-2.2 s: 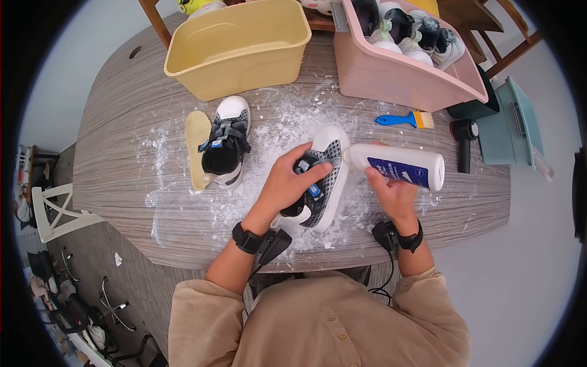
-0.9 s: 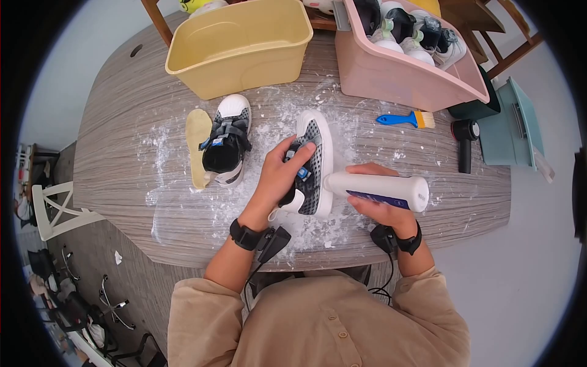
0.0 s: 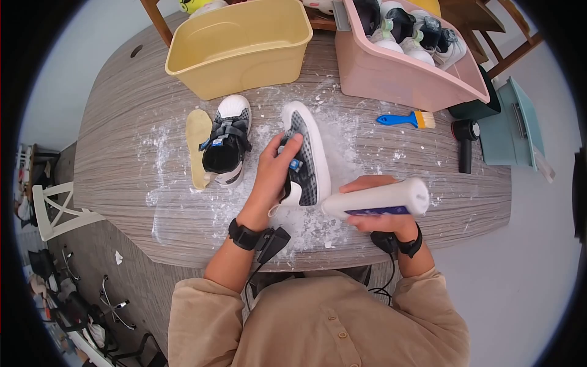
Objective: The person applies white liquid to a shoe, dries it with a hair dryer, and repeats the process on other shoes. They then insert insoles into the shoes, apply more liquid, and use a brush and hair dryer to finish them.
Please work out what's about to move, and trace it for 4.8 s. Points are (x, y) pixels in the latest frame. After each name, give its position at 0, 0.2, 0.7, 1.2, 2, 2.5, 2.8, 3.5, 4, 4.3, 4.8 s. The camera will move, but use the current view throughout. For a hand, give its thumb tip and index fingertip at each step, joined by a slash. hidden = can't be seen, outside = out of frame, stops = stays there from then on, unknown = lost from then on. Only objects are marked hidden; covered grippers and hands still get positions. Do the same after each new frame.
black and white patterned sneaker: (306, 158) (305, 154) (313, 134) (323, 122) (318, 127) (316, 128) (315, 128) (321, 127) (334, 138) (334, 138) (330, 139)
white bottle with blue label: (377, 200) (394, 180) (405, 161) (409, 148) (409, 160) (392, 189) (376, 205) (427, 147) (413, 137) (417, 142) (420, 162)
left hand: (299, 136)/(294, 132) (294, 135)/(294, 129) (306, 148)/(288, 120) (325, 177)/(329, 147) (324, 170)/(320, 152) (321, 165)/(318, 146) (320, 164)/(316, 145) (325, 170)/(321, 154) (330, 182)/(331, 166) (326, 182)/(332, 165) (327, 175)/(327, 156)
right hand: (348, 220)/(343, 193) (361, 194)/(364, 166) (375, 165)/(380, 137) (383, 151)/(381, 138) (379, 166)/(387, 141) (359, 186)/(370, 155) (355, 191)/(358, 165) (412, 151)/(403, 138) (395, 145)/(387, 142) (397, 149)/(391, 145) (392, 169)/(397, 155)

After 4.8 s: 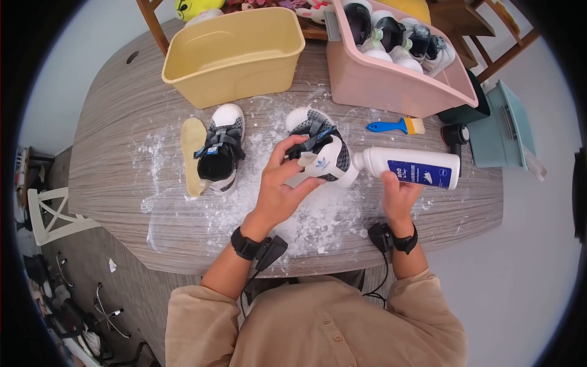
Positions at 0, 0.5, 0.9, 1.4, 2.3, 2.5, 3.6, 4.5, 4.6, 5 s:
black and white patterned sneaker: (321, 147) (313, 141) (322, 146) (325, 152) (323, 197) (323, 197) (321, 202) (314, 192) stops
white bottle with blue label: (409, 167) (390, 194) (410, 184) (429, 156) (398, 143) (400, 143) (392, 138) (377, 177) (375, 182) (367, 187)
left hand: (319, 182)/(318, 164) (311, 172)/(306, 153) (312, 173)/(305, 156) (311, 175)/(306, 159) (323, 194)/(324, 185) (322, 192)/(322, 187) (324, 206)/(332, 177) (318, 182)/(324, 164) (318, 180)/(324, 162) (317, 179)/(323, 156)
right hand: (381, 174)/(387, 161) (354, 200)/(365, 169) (374, 189)/(389, 156) (421, 164)/(406, 145) (390, 151)/(373, 156) (390, 152)/(375, 157) (379, 148)/(371, 154) (349, 190)/(349, 166) (347, 195)/(346, 170) (340, 209)/(337, 181)

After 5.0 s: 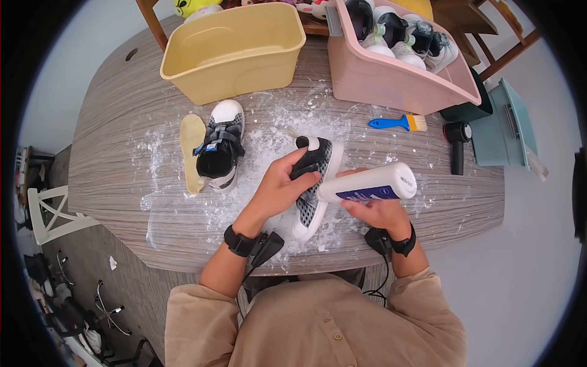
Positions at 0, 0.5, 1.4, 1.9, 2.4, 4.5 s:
black and white patterned sneaker: (314, 185) (311, 181) (327, 196) (326, 195) (325, 194) (311, 186)
white bottle with blue label: (369, 184) (357, 217) (390, 133) (398, 135) (406, 139) (369, 193)
left hand: (318, 177)/(324, 153) (313, 170)/(316, 150) (322, 202)/(333, 178) (319, 198)/(333, 173) (318, 197)/(333, 172) (314, 174)/(320, 153)
right hand: (341, 207)/(338, 178) (331, 234)/(324, 206) (389, 137)/(376, 152) (392, 140)/(380, 149) (395, 149)/(385, 151) (340, 219)/(334, 194)

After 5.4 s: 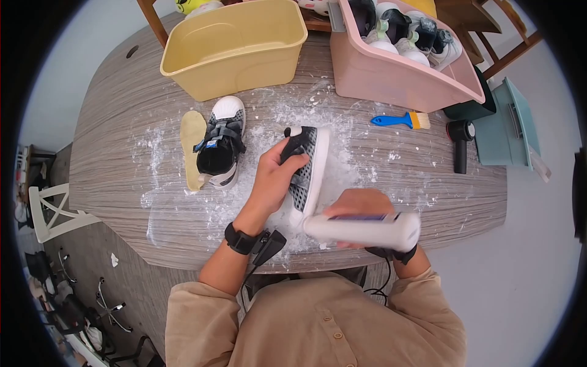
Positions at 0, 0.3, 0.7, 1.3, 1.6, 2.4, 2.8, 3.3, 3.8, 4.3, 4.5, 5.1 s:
black and white patterned sneaker: (307, 172) (311, 167) (318, 156) (311, 158) (309, 158) (304, 155) (311, 162) (306, 169) (312, 180) (317, 185) stops
white bottle with blue label: (362, 228) (395, 176) (401, 153) (391, 163) (392, 166) (397, 178) (396, 161) (410, 161) (477, 139) (457, 125) stops
left hand: (306, 157)/(310, 142) (301, 150)/(307, 132) (323, 182)/(300, 121) (321, 173)/(286, 124) (316, 168)/(284, 123) (308, 159)/(280, 121) (314, 166)/(290, 125) (293, 148)/(296, 130) (306, 160)/(309, 143) (315, 168)/(320, 149) (317, 170)/(322, 150) (311, 163)/(319, 149)
right hand: (334, 242)/(327, 214) (373, 195)/(366, 155) (381, 167)/(372, 153) (359, 183)/(363, 166) (363, 185)/(366, 168) (369, 194)/(372, 165) (370, 182)/(369, 167) (392, 165)/(397, 124) (478, 148)/(481, 136) (455, 136)/(452, 130) (454, 138)/(450, 133) (457, 150)/(469, 144)

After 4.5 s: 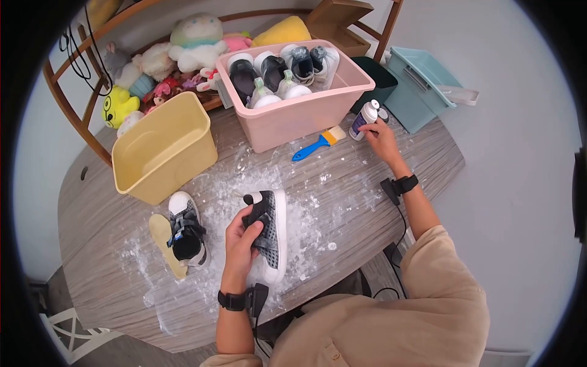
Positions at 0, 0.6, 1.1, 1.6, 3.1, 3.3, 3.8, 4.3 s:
black and white patterned sneaker: (268, 233) (265, 234) (259, 231) (260, 230) (259, 228) (255, 228) (249, 226) (247, 224)
black and red cordless hair dryer: (382, 116) (382, 128) (415, 137) (403, 189) (290, 170) (291, 168) (278, 186) (270, 200)
left hand: (259, 222)/(258, 205) (252, 220)/(255, 205) (247, 217)/(250, 205) (247, 216)/(252, 205) (251, 218)/(256, 218) (246, 216)/(253, 218) (244, 216)/(245, 216) (243, 215)/(244, 217)
right hand: (367, 131)/(362, 129) (379, 138)/(388, 126) (427, 143)/(411, 136) (438, 248)/(397, 221) (288, 184)/(281, 184) (299, 173)/(285, 182) (302, 175)/(283, 201) (295, 199)/(280, 210)

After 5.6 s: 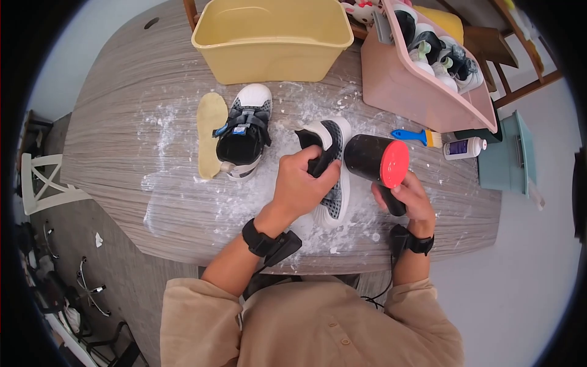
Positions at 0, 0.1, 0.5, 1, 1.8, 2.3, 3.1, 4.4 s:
black and red cordless hair dryer: (378, 167) (378, 165) (384, 147) (376, 157) (375, 169) (374, 170) (376, 163) (379, 165)
right hand: (396, 184)/(377, 182) (394, 183)/(377, 179) (396, 165)/(379, 163) (391, 172)/(373, 172) (392, 185)/(377, 187) (390, 185)/(377, 189) (390, 180)/(375, 179) (391, 183)/(378, 181)

